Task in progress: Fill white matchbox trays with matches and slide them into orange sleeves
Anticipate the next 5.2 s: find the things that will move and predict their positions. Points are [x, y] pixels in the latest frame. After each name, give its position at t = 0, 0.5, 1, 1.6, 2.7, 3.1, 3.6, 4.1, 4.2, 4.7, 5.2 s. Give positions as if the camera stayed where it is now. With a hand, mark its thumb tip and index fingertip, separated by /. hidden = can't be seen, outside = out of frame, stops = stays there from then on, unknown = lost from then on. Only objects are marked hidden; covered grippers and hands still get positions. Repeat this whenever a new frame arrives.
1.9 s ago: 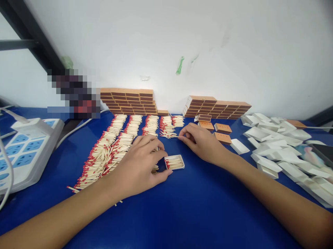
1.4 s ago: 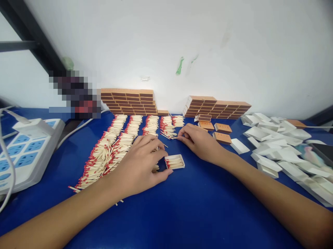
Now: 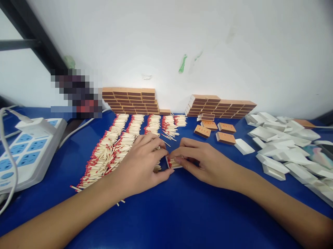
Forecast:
red-tipped match: hidden hidden [166, 138] [169, 140] [176, 148] hidden hidden hidden hidden hidden hidden
red-tipped match: hidden hidden hidden hidden hidden hidden hidden [166, 137] [166, 137] [178, 143] hidden
right hand: [179, 160]/[170, 164] [183, 162]/[172, 168] [171, 142]/[174, 145] [178, 141]/[179, 144] [182, 146]/[184, 151] [181, 158]/[181, 161] [179, 149]/[182, 152] [173, 138]/[174, 141] [174, 138]/[175, 141] [183, 142]/[185, 145] [179, 137]/[181, 140]

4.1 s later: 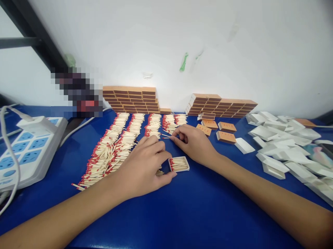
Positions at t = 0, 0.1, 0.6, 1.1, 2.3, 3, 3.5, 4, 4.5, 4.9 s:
white matchbox tray filled with matches: [179, 165] [179, 164] [177, 161] [177, 161] [161, 131] [163, 132] stops
red-tipped match: [166, 136] [167, 136] [178, 142] hidden hidden hidden hidden hidden hidden hidden
left hand: [175, 172]/[171, 162] [175, 171]/[171, 162] [173, 168]/[169, 159] [172, 168]/[168, 158] [159, 137]/[151, 136] [160, 137]/[153, 137] [160, 137]/[154, 136] stops
right hand: [173, 137]/[174, 140] [174, 137]/[175, 140] [183, 141]/[185, 144] [179, 136]/[181, 139] [175, 150]/[162, 147] [175, 151]/[159, 149] [173, 148]/[170, 145] [180, 142]/[177, 144] [168, 148]/[160, 150] [176, 146]/[166, 148]

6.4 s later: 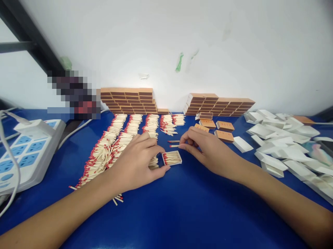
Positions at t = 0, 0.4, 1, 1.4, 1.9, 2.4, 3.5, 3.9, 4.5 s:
red-tipped match: [174, 141] [174, 141] [170, 154] hidden hidden hidden hidden hidden hidden
red-tipped match: hidden hidden hidden hidden [174, 134] [176, 137] [172, 152] hidden hidden
right hand: [181, 146]/[183, 149] [179, 143]/[180, 144] [175, 152]/[178, 155] [177, 134]/[178, 136] [178, 133]/[180, 136] [182, 136]/[184, 139] [180, 151]/[180, 154] [172, 157]/[167, 159] [172, 161]/[169, 162]

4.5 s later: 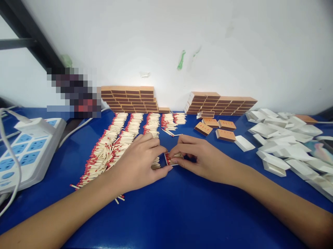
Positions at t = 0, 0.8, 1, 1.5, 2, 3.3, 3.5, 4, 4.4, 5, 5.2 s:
red-tipped match: hidden hidden hidden hidden hidden [165, 135] [165, 136] [166, 136] [176, 148] hidden hidden
right hand: [174, 160]/[171, 161] [176, 154]/[175, 156] [177, 156]/[175, 158] [175, 161]/[182, 165] [181, 142]/[182, 142] [170, 136]/[169, 135] [171, 136]/[169, 134] [172, 136]/[173, 138] [181, 145]/[182, 148] [182, 156]/[174, 159] [181, 157]/[175, 161]

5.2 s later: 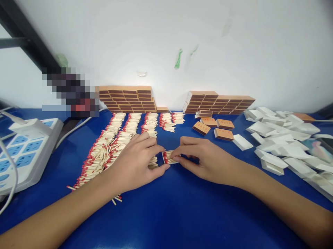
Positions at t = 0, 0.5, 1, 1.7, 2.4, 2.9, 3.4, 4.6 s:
white matchbox tray filled with matches: [171, 158] [171, 158] [171, 159] [172, 156] [168, 145] [172, 153] [221, 94] hidden
orange matchbox sleeve: [202, 128] [202, 128] [202, 128] [201, 129] [183, 143] [174, 152] [222, 94] hidden
left hand: [168, 165]/[164, 155] [169, 165]/[166, 154] [168, 165]/[166, 155] [168, 163]/[164, 153] [163, 153]/[162, 143] [171, 167]/[167, 147] [166, 153]/[166, 144] [164, 152]/[167, 148]
right hand: [178, 157]/[172, 161] [176, 157]/[177, 160] [173, 156]/[175, 158] [197, 133]/[203, 127] [185, 151]/[184, 139] [178, 160]/[169, 142] [220, 101]/[220, 95] [206, 115]/[206, 117]

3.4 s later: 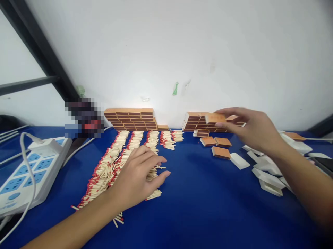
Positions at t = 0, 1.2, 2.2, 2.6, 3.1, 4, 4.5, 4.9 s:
empty white matchbox tray: [239, 161] [239, 161] [231, 164] [181, 186] [180, 186] [177, 178] [175, 179] [175, 175]
red-tipped match: hidden hidden hidden hidden hidden hidden [177, 140] [180, 147]
left hand: [168, 172]/[168, 164] [166, 172]/[169, 168] [170, 177]/[171, 172] [175, 197]/[172, 177] [172, 190]/[174, 174] [171, 186]/[169, 176] [170, 186]/[169, 175] [170, 183]/[167, 172]
right hand: [214, 125]/[214, 118] [203, 135]/[204, 136] [228, 173]/[231, 174] [180, 159]/[179, 161] [185, 145]/[187, 147] [184, 150]/[184, 152] [183, 141]/[182, 142] [185, 146]/[187, 150]

